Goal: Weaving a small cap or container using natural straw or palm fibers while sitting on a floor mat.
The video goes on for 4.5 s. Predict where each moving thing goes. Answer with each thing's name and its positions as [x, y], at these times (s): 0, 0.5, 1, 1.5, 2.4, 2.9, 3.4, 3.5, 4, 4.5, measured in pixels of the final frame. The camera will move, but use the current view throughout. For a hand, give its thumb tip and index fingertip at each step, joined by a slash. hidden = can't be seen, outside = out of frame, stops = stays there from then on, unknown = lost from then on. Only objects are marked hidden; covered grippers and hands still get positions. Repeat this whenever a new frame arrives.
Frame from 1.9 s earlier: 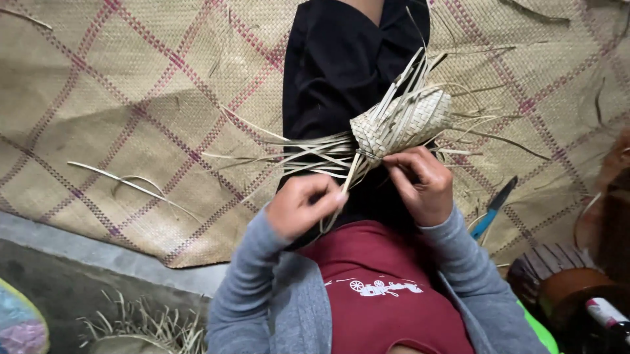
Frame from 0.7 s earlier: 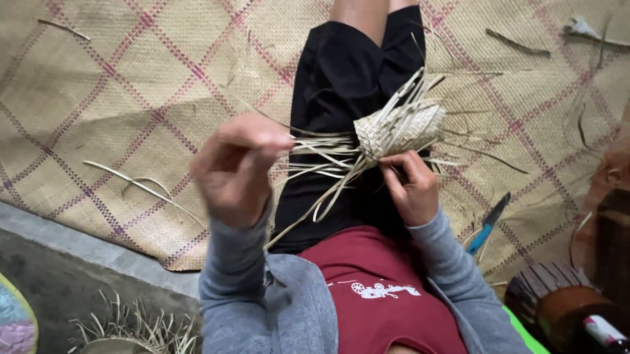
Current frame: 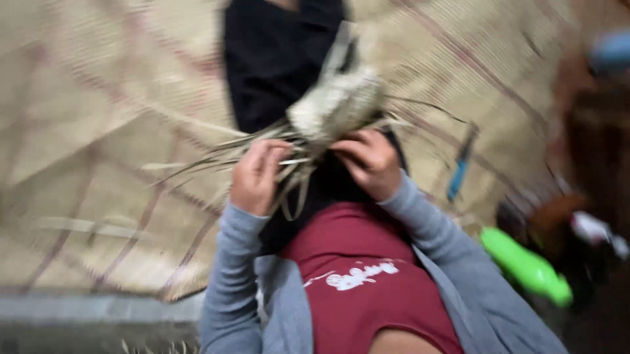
small woven straw basket: [335, 108] [317, 100] [336, 98] [333, 102] [325, 104] [340, 98] [335, 97] [334, 95] [338, 92] [339, 87]
knife with blue handle: [462, 163] [448, 151] [492, 145] [352, 186] [325, 190] [320, 176] [317, 171] [316, 170] [319, 171] [323, 172]
left hand: [279, 151]/[290, 149] [286, 140]/[287, 149] [226, 127]/[307, 135] [305, 191]/[301, 150] [235, 291]/[284, 232] [265, 223]/[269, 196] [314, 186]/[313, 187] [312, 185]/[312, 186] [316, 185]/[314, 185] [172, 201]/[171, 189]
right hand: [338, 150]/[332, 146] [444, 156]/[456, 155] [486, 154]/[496, 144] [365, 191]/[357, 180] [336, 190]/[331, 193] [318, 163]/[320, 170] [318, 159]/[319, 166] [317, 159]/[318, 166] [325, 156]/[321, 157] [331, 162]/[326, 164]

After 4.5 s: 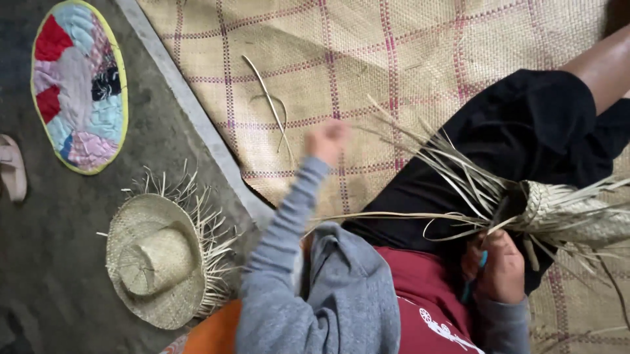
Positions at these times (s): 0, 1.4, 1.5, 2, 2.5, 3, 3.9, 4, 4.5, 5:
small woven straw basket: [576, 214] [572, 210] [572, 212] [569, 207] [566, 209] [574, 198] [573, 198] [576, 198] [568, 195] [537, 203]
knife with blue handle: [486, 246] [480, 232] [476, 233] [496, 239] [544, 250] [566, 279] [623, 353] [605, 340] [539, 293] hidden
left hand: [330, 127]/[339, 120] [435, 221]/[433, 220] [432, 220]/[429, 222] [408, 200]/[420, 201] [396, 173]/[397, 173] [471, 212]/[476, 208] [474, 187]/[474, 187] [496, 219]/[497, 220] [501, 253]/[509, 256] [382, 225]/[390, 226]
right hand: [484, 243]/[481, 240] [445, 222]/[445, 215] [440, 224]/[440, 218] [458, 226]/[470, 232] [488, 239]/[513, 227] [480, 218]/[484, 212] [539, 353]/[577, 343] [515, 278]/[542, 273] [529, 259]/[533, 249] outside

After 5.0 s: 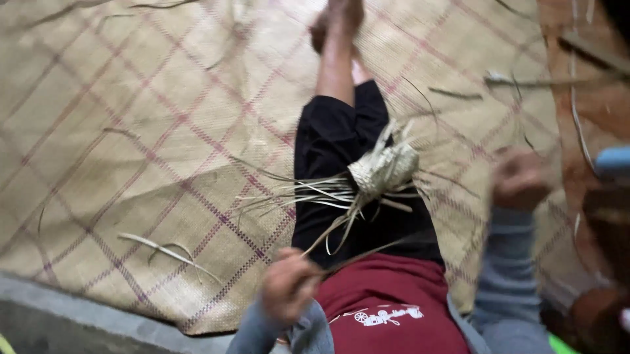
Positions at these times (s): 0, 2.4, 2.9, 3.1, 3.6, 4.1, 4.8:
small woven straw basket: [384, 169] [318, 172] [366, 165] [368, 170] [366, 167] [381, 174] [382, 185]
long loose straw strip: hidden [456, 214] [440, 233] [426, 225] [494, 211] [500, 221] [510, 237]
right hand: [505, 159]/[499, 163] [459, 255]/[456, 255] [434, 258]/[428, 262] [437, 264]/[432, 271] [485, 252]/[484, 252] [478, 242]/[487, 238] [374, 227]/[380, 216]

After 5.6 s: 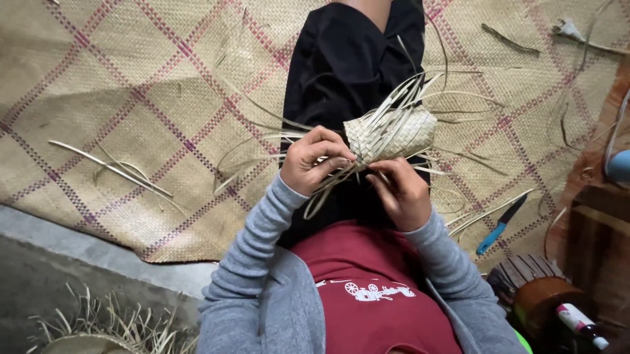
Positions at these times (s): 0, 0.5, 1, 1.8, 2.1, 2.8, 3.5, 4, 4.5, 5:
left hand: [349, 160]/[351, 157] [347, 162]/[347, 157] [350, 159]/[349, 155] [350, 167]/[347, 157] [351, 161]/[350, 155] [359, 150]/[347, 157] [358, 161]/[350, 158] [346, 152]/[339, 151] [347, 151]/[341, 148] [342, 148]/[334, 128]
right hand: [369, 175]/[372, 166] [372, 174]/[375, 167] [373, 177]/[376, 170] [375, 172]/[378, 167] [377, 173]/[376, 168] [381, 167]/[379, 166] [387, 170]/[382, 165] [396, 180]/[380, 165] [380, 176]/[381, 170] [376, 163]/[385, 155]

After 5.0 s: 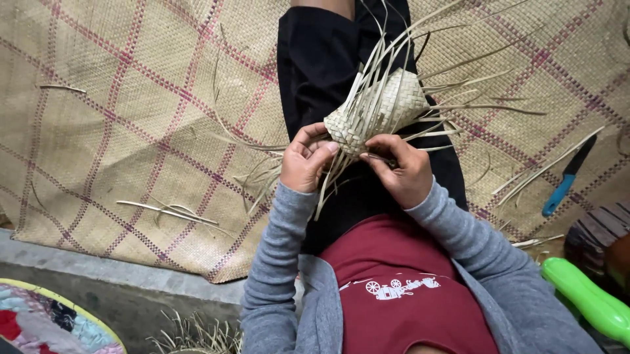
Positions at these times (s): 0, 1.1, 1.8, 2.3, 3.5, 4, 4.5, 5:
small wooden-handled weaving tool: [379, 158] [370, 167] [376, 169] [386, 160] [384, 159] [382, 163] [369, 164] [368, 174]
left hand: [334, 145]/[324, 128] [356, 158]/[347, 143] [356, 159]/[342, 140] [353, 155]/[338, 137] [358, 156]/[341, 140] [354, 159]/[336, 141] [347, 152]/[344, 146] [344, 155]/[341, 147]
right hand: [364, 154]/[368, 144] [357, 150]/[358, 151] [359, 152]/[357, 153] [364, 152]/[362, 150] [363, 155]/[365, 153] [361, 160]/[360, 156] [349, 157]/[350, 157] [355, 160]/[356, 163]

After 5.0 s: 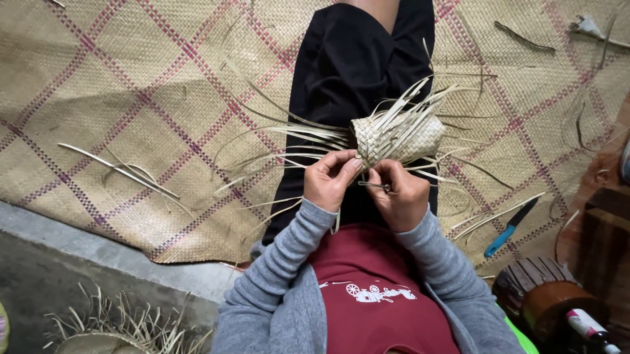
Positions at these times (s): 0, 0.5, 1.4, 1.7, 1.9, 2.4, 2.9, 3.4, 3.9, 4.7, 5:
left hand: [359, 162]/[356, 153] [361, 161]/[354, 155] [355, 160]/[348, 141] [368, 168]/[367, 151] [368, 169]/[368, 161] [355, 162]/[353, 154] [358, 166]/[353, 156] [358, 176]/[360, 164] [361, 184]/[364, 179] [359, 184]/[358, 178] [348, 179]/[347, 175]
right hand: [373, 169]/[374, 172] [370, 169]/[371, 173] [373, 174]/[375, 177] [371, 181]/[374, 183] [377, 184]/[381, 177] [402, 190]/[392, 183] [402, 189]/[391, 183] [393, 182]/[389, 180] [389, 184]/[391, 182] [383, 184]/[385, 183] [383, 186]/[384, 185]

